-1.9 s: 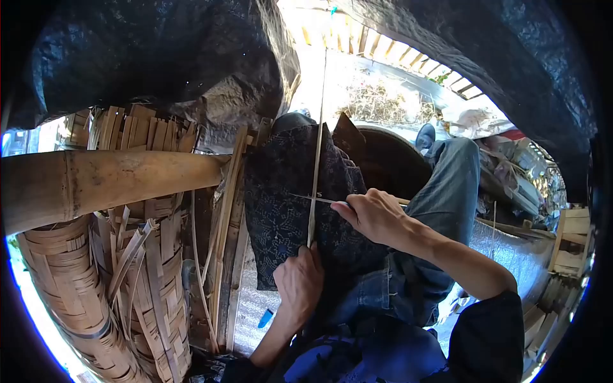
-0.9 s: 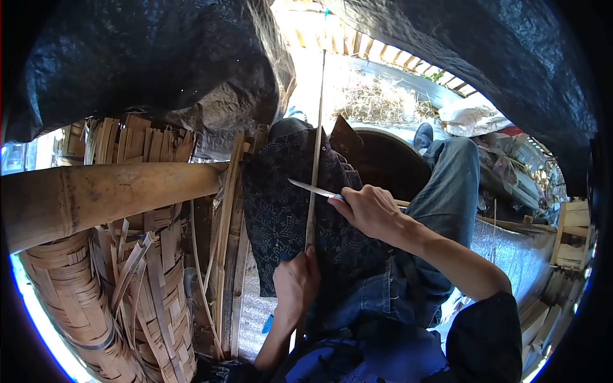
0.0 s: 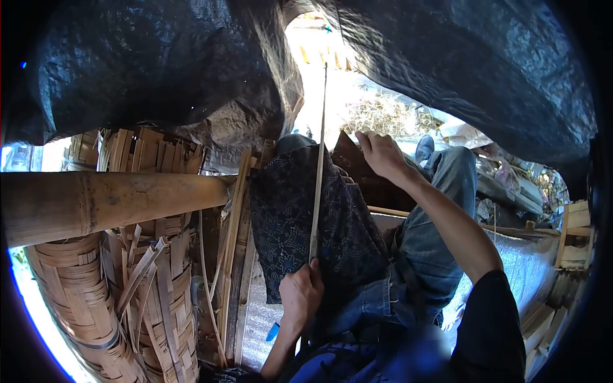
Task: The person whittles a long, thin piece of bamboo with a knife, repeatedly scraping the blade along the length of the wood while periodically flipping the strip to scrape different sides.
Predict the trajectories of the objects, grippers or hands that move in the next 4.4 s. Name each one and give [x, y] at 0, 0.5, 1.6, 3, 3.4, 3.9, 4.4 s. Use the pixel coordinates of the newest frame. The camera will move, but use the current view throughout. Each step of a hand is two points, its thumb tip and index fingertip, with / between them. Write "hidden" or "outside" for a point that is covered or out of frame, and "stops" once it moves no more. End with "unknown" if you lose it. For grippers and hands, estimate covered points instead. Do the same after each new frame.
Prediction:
long thin bamboo strip: [316, 211] [319, 213] [316, 212] [304, 215] [298, 217] [308, 219] [313, 221]
small steel knife: [354, 137] [335, 193] [336, 193] [325, 193] [321, 156] [330, 232] [325, 171]
left hand: [315, 261]/[312, 278] [320, 261]/[313, 278] [314, 260]/[310, 279] [293, 260]/[299, 286] [287, 261]/[287, 285] [301, 256]/[309, 281] [307, 257]/[312, 283]
right hand: [359, 133]/[367, 145] [335, 198]/[357, 200] [340, 199]/[358, 200] [337, 196]/[352, 205] [321, 163]/[341, 172] [335, 240]/[356, 242] [333, 179]/[350, 189]

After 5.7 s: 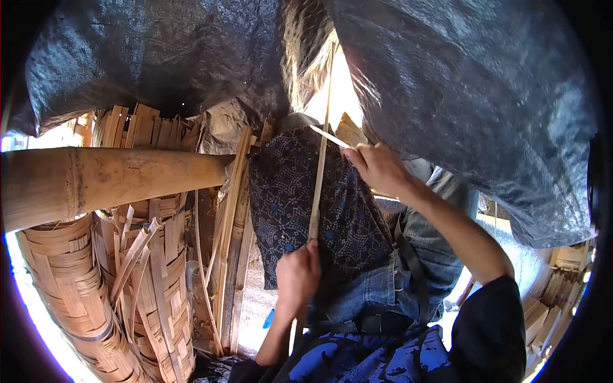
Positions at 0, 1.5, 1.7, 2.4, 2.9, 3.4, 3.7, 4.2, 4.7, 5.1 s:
long thin bamboo strip: [317, 195] [313, 195] [315, 198] [320, 199] [324, 198] [327, 202] [325, 199] [328, 198] [307, 186] [307, 189]
small steel knife: [341, 144] [347, 134] [332, 195] [337, 206] [338, 188] [340, 176] [349, 152] [354, 147] [329, 205] [320, 200]
left hand: [315, 242]/[310, 263] [308, 243]/[313, 264] [313, 244]/[312, 261] [323, 246]/[315, 262] [324, 244]/[317, 261] [328, 247]/[320, 262] [324, 245]/[318, 262] [327, 246]/[320, 263] [297, 236]/[304, 264] [294, 239]/[300, 264]
right hand: [348, 152]/[364, 169] [349, 138]/[361, 151] [342, 203]/[358, 206] [341, 215]/[363, 211] [344, 196]/[365, 200] [343, 186]/[362, 191] [356, 159]/[370, 173] [356, 150]/[371, 165] [339, 210]/[357, 211] [326, 207]/[348, 208]

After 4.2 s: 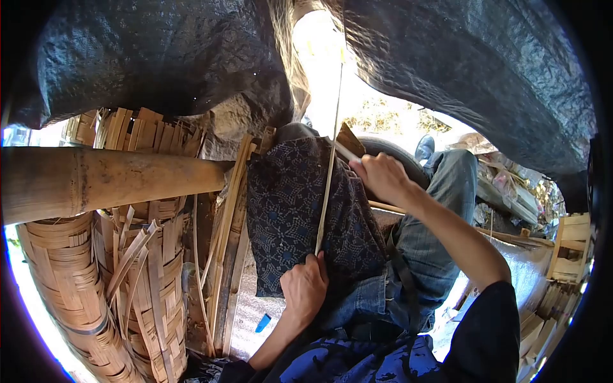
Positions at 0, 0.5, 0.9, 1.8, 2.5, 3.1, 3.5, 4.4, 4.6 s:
long thin bamboo strip: [325, 208] [304, 196] [304, 198] [320, 200] [314, 203] [312, 202] [313, 202] [314, 191] [313, 189]
small steel knife: [352, 158] [325, 215] [317, 210] [330, 209] [325, 205] [330, 215] [332, 188] [334, 211] [334, 203]
left hand: [322, 254]/[314, 271] [292, 244]/[298, 271] [289, 246]/[294, 271] [307, 243]/[319, 252] [307, 246]/[316, 249] [303, 244]/[314, 248] [304, 246]/[315, 250] [310, 244]/[303, 243] [312, 242]/[305, 242]
right hand: [354, 161]/[369, 176] [334, 220]/[352, 222] [322, 217]/[344, 218] [334, 215]/[350, 223] [329, 212]/[349, 215] [337, 217]/[354, 221] [335, 198]/[353, 203] [340, 219]/[357, 223] [335, 209]/[355, 211]

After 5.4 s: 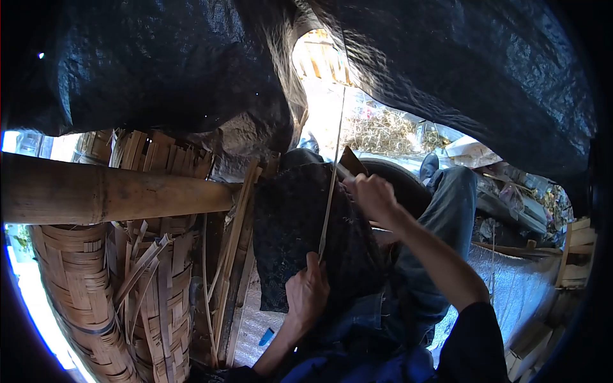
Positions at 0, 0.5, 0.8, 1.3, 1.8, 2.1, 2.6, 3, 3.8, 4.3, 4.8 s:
long thin bamboo strip: [327, 215] [324, 210] [326, 213] [314, 212] [329, 215] [312, 209] [313, 224] [310, 217] [299, 224] [313, 223] [314, 223]
small steel knife: [349, 176] [340, 229] [342, 209] [329, 219] [351, 172] [353, 185] [322, 223] [326, 186] [340, 152] [336, 229] [327, 221]
left hand: [323, 264]/[315, 264] [321, 257]/[313, 255] [321, 260]/[314, 261] [313, 257]/[305, 255] [325, 263]/[317, 264] [306, 256]/[302, 258] [305, 263]/[311, 288] [298, 259]/[304, 284] [287, 264]/[294, 290] [308, 264]/[308, 281] [312, 266]/[308, 281]
right hand: [346, 179]/[362, 189] [346, 237]/[361, 240] [346, 218]/[362, 225] [338, 220]/[353, 229] [350, 179]/[364, 191] [357, 191]/[366, 206] [327, 230]/[348, 234] [330, 192]/[343, 202] [339, 157]/[349, 165] [340, 234]/[361, 240] [330, 227]/[350, 230]

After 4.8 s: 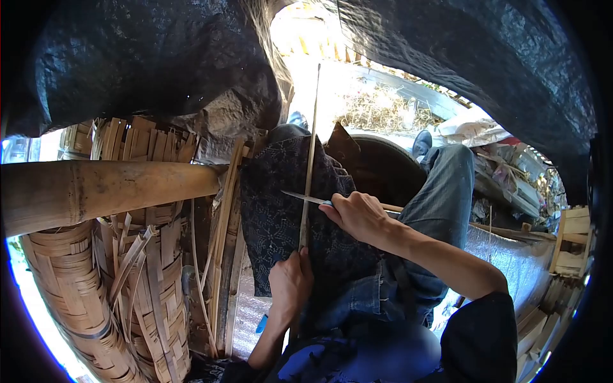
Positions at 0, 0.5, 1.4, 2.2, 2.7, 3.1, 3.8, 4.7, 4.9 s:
long thin bamboo strip: [306, 204] [321, 212] [298, 203] [301, 203] [301, 203] [294, 232] [304, 227] [303, 219] [299, 218]
small steel knife: [320, 201] [322, 168] [317, 200] [320, 203] [317, 197] [313, 198] [326, 167] [325, 153] [320, 158]
left hand: [305, 250]/[302, 267] [313, 258]/[308, 273] [299, 249]/[294, 263] [303, 247]/[298, 261] [303, 247]/[298, 261] [279, 246]/[295, 265] [292, 254]/[301, 270] [291, 250]/[300, 268] [287, 248]/[299, 266]
right hand: [323, 208]/[344, 211] [323, 174]/[341, 182] [321, 207]/[343, 211] [323, 207]/[349, 217] [317, 203]/[340, 203] [319, 206]/[339, 209] [325, 174]/[343, 182] [327, 158]/[343, 168] [329, 160]/[344, 176]

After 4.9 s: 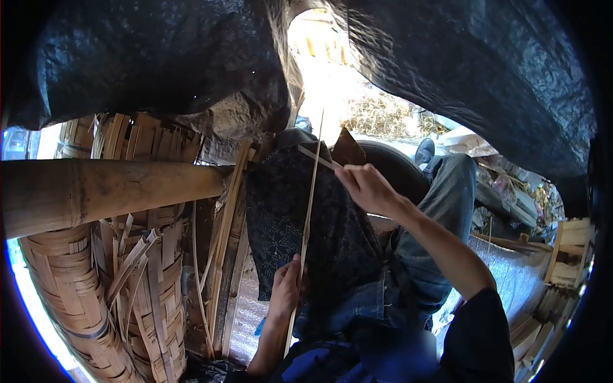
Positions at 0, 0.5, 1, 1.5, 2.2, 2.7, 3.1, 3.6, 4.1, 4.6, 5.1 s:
long thin bamboo strip: [306, 224] [311, 223] [308, 223] [310, 225] [312, 224] [309, 222] [314, 214] [305, 212] [301, 214] [303, 212] [321, 219]
small steel knife: [329, 165] [333, 162] [325, 222] [323, 195] [326, 176] [328, 204] [348, 140] [337, 207] [313, 201] [327, 173] [335, 194]
left hand: [294, 254]/[305, 271] [295, 255]/[305, 272] [298, 251]/[306, 270] [302, 253]/[306, 274] [303, 256]/[307, 277] [299, 254]/[304, 274] [306, 256]/[308, 278] [291, 245]/[306, 269] [288, 248]/[298, 272] [291, 247]/[306, 271] [312, 255]/[319, 277]
right hand: [339, 168]/[353, 183] [335, 169]/[352, 180] [333, 227]/[351, 235] [328, 201]/[345, 206] [333, 183]/[346, 191] [335, 209]/[353, 217] [346, 142]/[358, 162] [348, 209]/[359, 220] [320, 207]/[342, 211] [335, 180]/[350, 193] [340, 202]/[357, 209]

